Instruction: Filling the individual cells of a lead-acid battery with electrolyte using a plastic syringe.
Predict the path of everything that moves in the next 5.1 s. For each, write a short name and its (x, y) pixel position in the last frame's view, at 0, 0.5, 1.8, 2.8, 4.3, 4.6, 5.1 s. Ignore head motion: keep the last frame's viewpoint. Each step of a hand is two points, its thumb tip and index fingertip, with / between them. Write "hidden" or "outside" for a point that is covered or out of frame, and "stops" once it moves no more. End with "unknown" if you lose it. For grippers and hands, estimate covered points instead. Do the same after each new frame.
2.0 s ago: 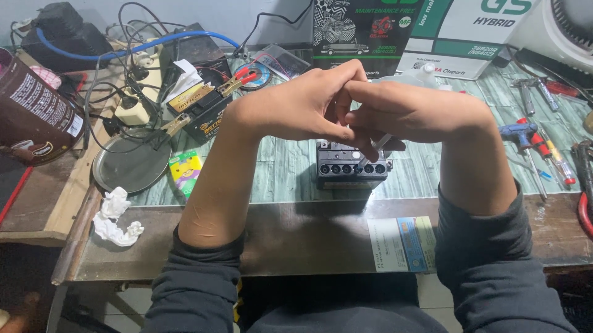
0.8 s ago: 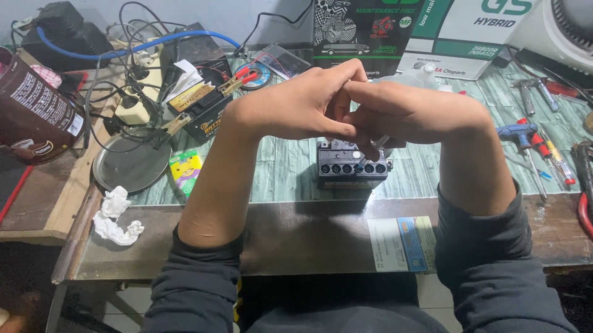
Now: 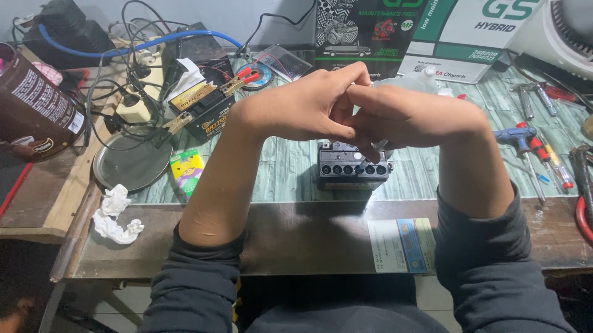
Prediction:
clear plastic syringe: (381, 146) (383, 146) (381, 145) (397, 139) (414, 98) (416, 86) (416, 78)
translucent plastic cup: hidden hidden hidden (376, 125) (397, 123) stops
left hand: (353, 135)/(360, 106) (354, 137)/(359, 108) (350, 136)/(359, 105) (358, 137)/(361, 100) (403, 133)/(416, 95) (404, 124)/(413, 98) (398, 106)/(403, 103)
right hand: (352, 109)/(354, 136) (355, 117)/(355, 137) (357, 128)/(352, 130) (372, 107)/(369, 112) (420, 81)/(423, 80) (422, 82)/(425, 83) (435, 83)/(425, 74)

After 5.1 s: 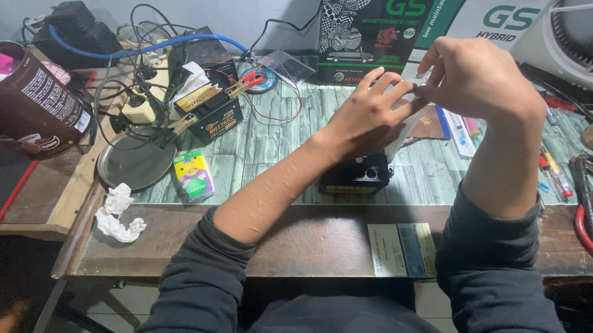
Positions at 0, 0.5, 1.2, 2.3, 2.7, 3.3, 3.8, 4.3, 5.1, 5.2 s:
clear plastic syringe: (419, 83) (414, 89) (414, 88) (412, 89) (411, 90) stops
left hand: (401, 110)/(406, 107) (400, 123)/(408, 103) (403, 124)/(412, 103) (404, 119)/(408, 104) stops
right hand: (437, 88)/(428, 79) (432, 89)/(423, 79) (409, 102)/(427, 83) (423, 88)/(428, 77) (422, 85)/(428, 75) (421, 84)/(428, 74) (415, 85)/(426, 74) stops

